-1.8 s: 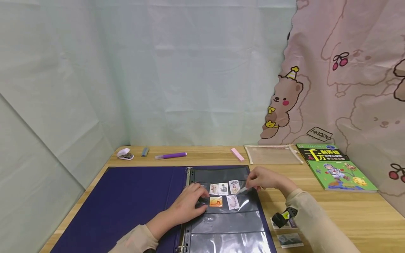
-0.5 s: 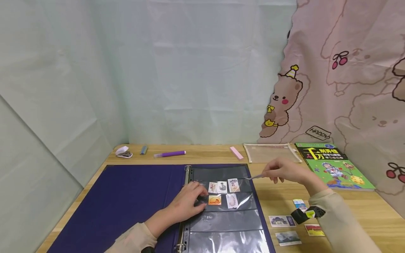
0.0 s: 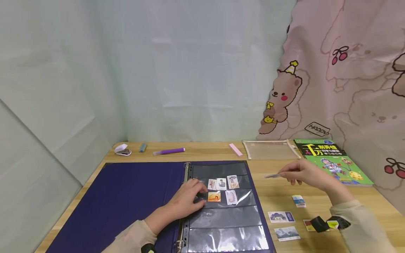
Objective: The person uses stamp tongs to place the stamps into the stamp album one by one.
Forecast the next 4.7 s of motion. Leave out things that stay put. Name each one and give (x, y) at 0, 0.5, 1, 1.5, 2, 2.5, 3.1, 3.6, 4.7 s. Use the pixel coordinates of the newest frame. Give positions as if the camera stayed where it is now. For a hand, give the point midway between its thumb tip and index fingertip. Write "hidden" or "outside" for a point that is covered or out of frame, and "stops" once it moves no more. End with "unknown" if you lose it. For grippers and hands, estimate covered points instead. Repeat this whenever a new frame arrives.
metal stamp tongs: (277, 176) (294, 184) (313, 193) (322, 197) (320, 199) (317, 200) (316, 196) (309, 192) (269, 180)
small blue, white and yellow stamp: (299, 201) (299, 201) (299, 201) (299, 201) (299, 201) (298, 199) (295, 195) (288, 191) (250, 181)
right hand: (275, 176) (292, 184) (311, 193) (322, 198) (319, 199) (315, 200) (315, 196) (308, 193) (265, 181)

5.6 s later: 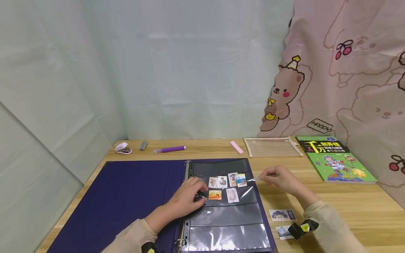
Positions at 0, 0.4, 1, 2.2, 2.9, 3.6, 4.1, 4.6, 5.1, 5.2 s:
metal stamp tongs: (258, 179) (258, 182) (260, 182) (254, 180) (255, 179) (258, 180) (260, 177) (266, 180) (259, 182) (259, 182)
small blue, white and yellow stamp: (241, 180) (242, 184) (242, 185) (244, 188) (245, 192) (247, 194) stops
right hand: (254, 180) (254, 181) (258, 181) (251, 179) (251, 178) (256, 179) (258, 177) (263, 180) (257, 181) (257, 181)

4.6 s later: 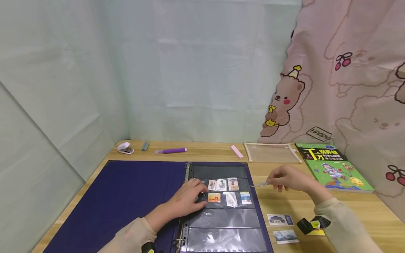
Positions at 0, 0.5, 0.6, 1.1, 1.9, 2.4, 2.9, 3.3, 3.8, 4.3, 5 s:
metal stamp tongs: (265, 184) (258, 186) (258, 186) (258, 184) (277, 186) (291, 202) (298, 211) (299, 212) (304, 211) (309, 214) (302, 215)
left hand: (201, 199) (200, 199) (200, 199) (200, 199) (200, 201) (201, 214) (198, 215) stops
right hand: (262, 184) (256, 185) (256, 185) (256, 182) (276, 188) (290, 202) (298, 212) (297, 212) (304, 211) (310, 213) (302, 215)

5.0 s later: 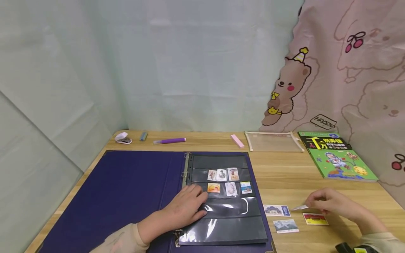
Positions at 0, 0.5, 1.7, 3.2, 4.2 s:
metal stamp tongs: (303, 207) (299, 207) (300, 194) (249, 184) (235, 192)
wide white stamp with dark building and blue panel: (277, 210) (277, 210) (275, 197) (227, 188) (215, 197)
right hand: (303, 206) (298, 207) (300, 195) (245, 185) (232, 193)

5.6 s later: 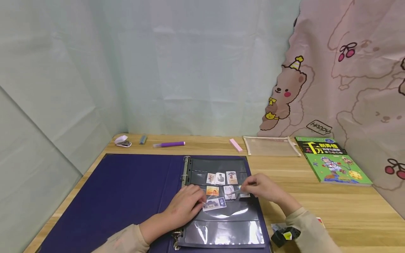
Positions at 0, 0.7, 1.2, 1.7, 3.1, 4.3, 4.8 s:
metal stamp tongs: (238, 192) (235, 198) (228, 196) (226, 199) (228, 197) (266, 193) (286, 204)
wide white stamp with dark building and blue panel: (215, 204) (216, 207) stops
right hand: (235, 192) (232, 197) (224, 196) (222, 199) (225, 196) (265, 194) (286, 205)

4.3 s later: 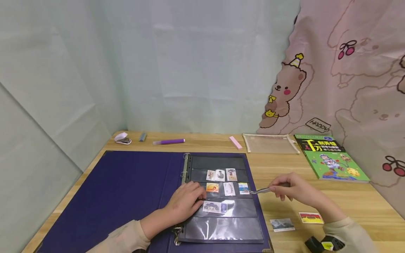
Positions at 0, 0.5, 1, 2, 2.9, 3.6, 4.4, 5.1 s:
metal stamp tongs: (265, 190) (285, 201) (301, 213) (309, 217) (308, 215) (304, 200) (279, 190) (264, 184)
wide gray-blue landscape stamp: (283, 225) (283, 225) (283, 225) (283, 225) (281, 221) (276, 206) (256, 200) (241, 189)
right hand: (264, 190) (285, 202) (301, 212) (308, 217) (308, 215) (306, 200) (279, 189) (263, 184)

